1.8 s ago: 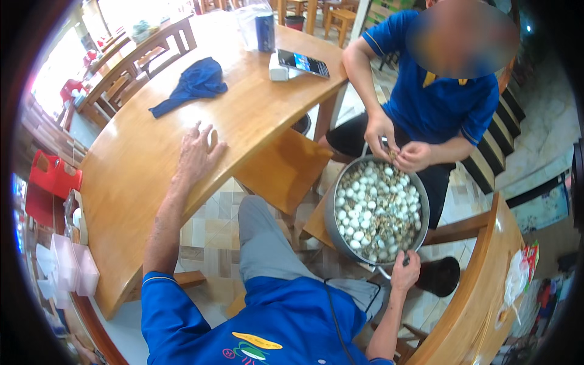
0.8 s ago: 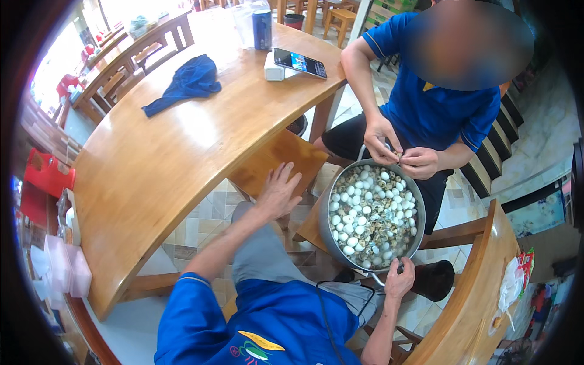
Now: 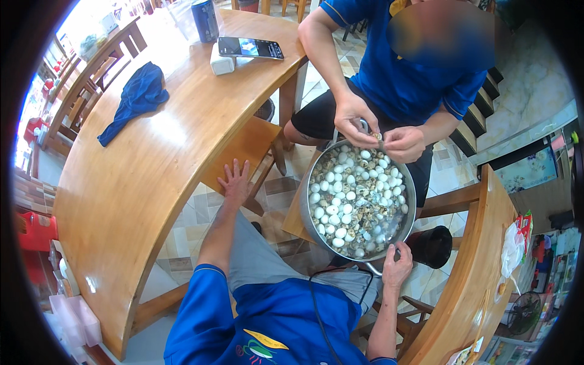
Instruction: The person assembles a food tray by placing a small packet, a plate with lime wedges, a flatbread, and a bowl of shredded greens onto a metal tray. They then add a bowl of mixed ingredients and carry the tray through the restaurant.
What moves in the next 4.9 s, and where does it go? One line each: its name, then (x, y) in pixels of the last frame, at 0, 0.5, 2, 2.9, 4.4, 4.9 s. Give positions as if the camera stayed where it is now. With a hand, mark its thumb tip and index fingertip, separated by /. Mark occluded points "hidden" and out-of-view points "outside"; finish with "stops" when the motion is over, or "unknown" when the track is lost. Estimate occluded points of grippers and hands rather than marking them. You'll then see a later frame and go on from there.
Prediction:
wooden stool: (242, 153) (240, 159) (233, 163) stops
metal pot of quail eggs: (358, 201) (359, 202) (369, 216) (358, 199) stops
left hand: (247, 186)/(246, 162) (225, 190)/(233, 169) (292, 88)/(306, 94) (289, 206)/(277, 199) (296, 217)/(293, 217) (293, 207)/(291, 209)
right hand: (392, 247)/(398, 244) (391, 249)/(397, 245) (407, 228)/(397, 217) (399, 242)/(401, 238) (395, 242)/(393, 244) (388, 240)/(391, 240)

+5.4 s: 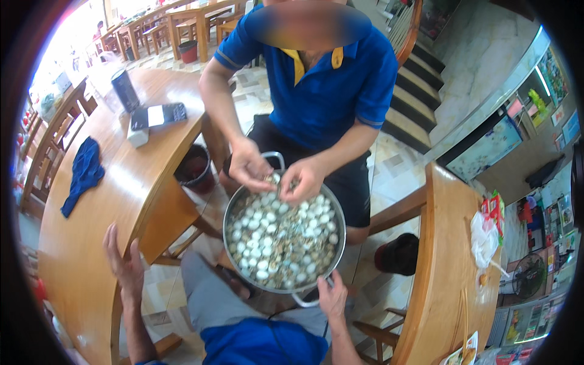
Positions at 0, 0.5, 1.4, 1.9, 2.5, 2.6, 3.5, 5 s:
left hand: (134, 242)/(114, 225) (145, 235)/(113, 214) (142, 226)/(122, 200) (135, 237)/(113, 214) (156, 244)/(119, 225) (152, 245)/(117, 226) (146, 234)/(116, 220) (342, 272)/(338, 278)
right hand: (320, 278)/(331, 268) (321, 289)/(332, 276) (385, 260)/(396, 243) (372, 231)/(379, 217) (360, 225)/(365, 217) (363, 220)/(369, 212) (395, 208)/(396, 199) (396, 185)/(399, 185)

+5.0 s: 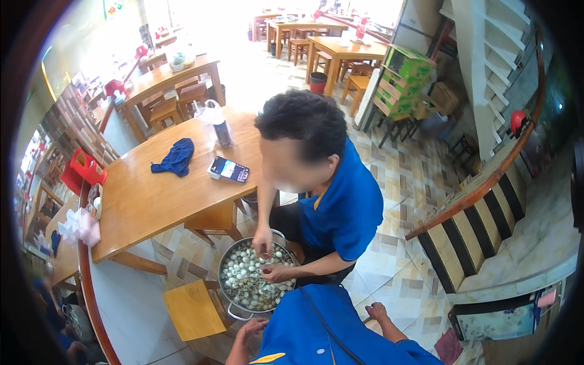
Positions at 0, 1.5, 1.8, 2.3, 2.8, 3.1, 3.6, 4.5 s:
left hand: (268, 322)/(268, 323) (225, 306)/(219, 271) (270, 294)/(270, 280) (323, 297)/(322, 296) (381, 296)/(380, 295) (417, 310)/(416, 305) (462, 336)/(458, 333) (476, 362)/(473, 360)
right hand: (365, 308)/(371, 309) (274, 228)/(254, 241) (309, 266)/(303, 280) (341, 273)/(337, 272) (375, 274)/(372, 271) (394, 288)/(387, 286) (399, 308)/(390, 305) outside

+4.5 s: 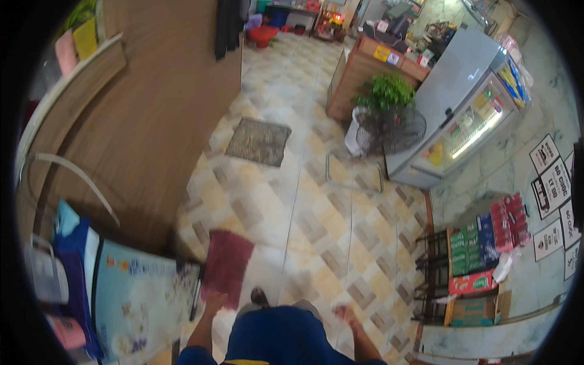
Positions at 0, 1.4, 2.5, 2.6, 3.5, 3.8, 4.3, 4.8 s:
left hand: (226, 296)/(224, 299) (268, 100)/(265, 104) (288, 59)/(284, 61) (289, 59)/(286, 62) (293, 36)/(291, 38) (291, 35)/(290, 36) (286, 24)/(284, 26) (282, 25)/(281, 26)
right hand: (338, 306)/(333, 307) (322, 144)/(325, 152) (328, 75)/(329, 75) (334, 66)/(334, 66) (326, 47)/(328, 48) (325, 33)/(325, 33) (316, 34)/(317, 35) (301, 12)/(301, 13)

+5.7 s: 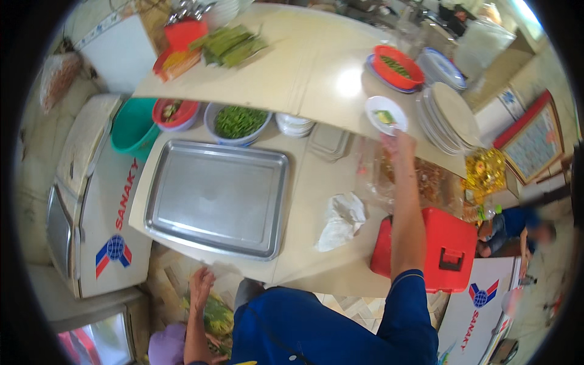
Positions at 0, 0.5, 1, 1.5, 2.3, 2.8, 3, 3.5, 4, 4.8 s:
small white plate with lime and chilies: (386, 116) (247, 170) (179, 165) stops
red cooler box with hinged lid: (433, 248) (433, 248) (433, 248) (420, 249) (425, 247) stops
green and white wet wipe packet: hidden hidden hidden hidden hidden (391, 223) (266, 212) (205, 229) (201, 218) (218, 231)
left hand: (211, 275)/(205, 268) (193, 227)/(189, 221) (182, 235)/(181, 230) (213, 228)/(213, 221) (262, 258)/(262, 247) (285, 255)/(288, 246) (272, 232)/(280, 223) (209, 235)/(214, 231) (200, 221)/(206, 218) (216, 231)/(221, 228)
right hand: (394, 127)/(392, 128) (274, 176)/(273, 175) (203, 177)/(208, 175) (430, 278)/(440, 281) (427, 254)/(428, 243) (384, 263)/(388, 256) (283, 242)/(287, 234) (355, 152)/(360, 149) (362, 164)/(366, 164) (354, 159)/(359, 159)

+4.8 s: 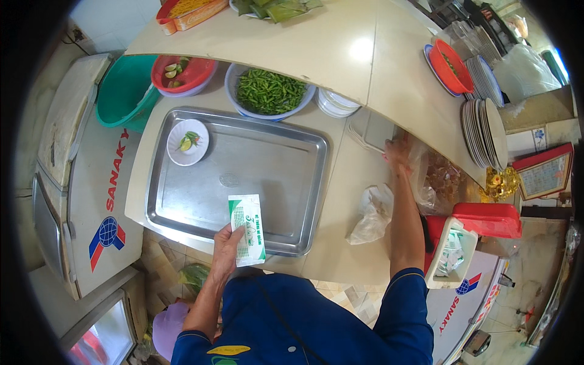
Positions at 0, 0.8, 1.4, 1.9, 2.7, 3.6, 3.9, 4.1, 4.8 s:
small white plate with lime and chilies: (188, 142) (188, 142) (188, 142) (188, 142) (210, 164) (193, 151) (206, 156) (211, 154) (225, 163)
green and white wet wipe packet: (246, 229) (254, 236) (253, 201) (248, 188) (212, 138) (202, 126) (209, 129) (214, 126) (218, 136)
small beige rectangular dish: (372, 129) (373, 129) (277, 196) (248, 189) (220, 134) (211, 136) (218, 135) (217, 173) (228, 135)
crumpled white cloth: (372, 214) (372, 214) (372, 214) (372, 214) (372, 214) (377, 210) (375, 208) (388, 210) (390, 223)
left hand: (243, 228)/(249, 224) (250, 235)/(256, 231) (245, 198)/(250, 195) (190, 166)/(189, 166) (205, 182)/(205, 180) (182, 174)/(182, 170) (193, 174)/(193, 173) (201, 171)/(199, 172) (217, 188)/(217, 187)
right hand: (383, 144)/(386, 144) (383, 138)/(384, 141) (301, 203)/(301, 205) (261, 200)/(268, 200) (246, 178)/(250, 178) (360, 214)/(373, 203) (356, 220)/(367, 210) (369, 217)/(381, 210) (430, 231)/(451, 226)

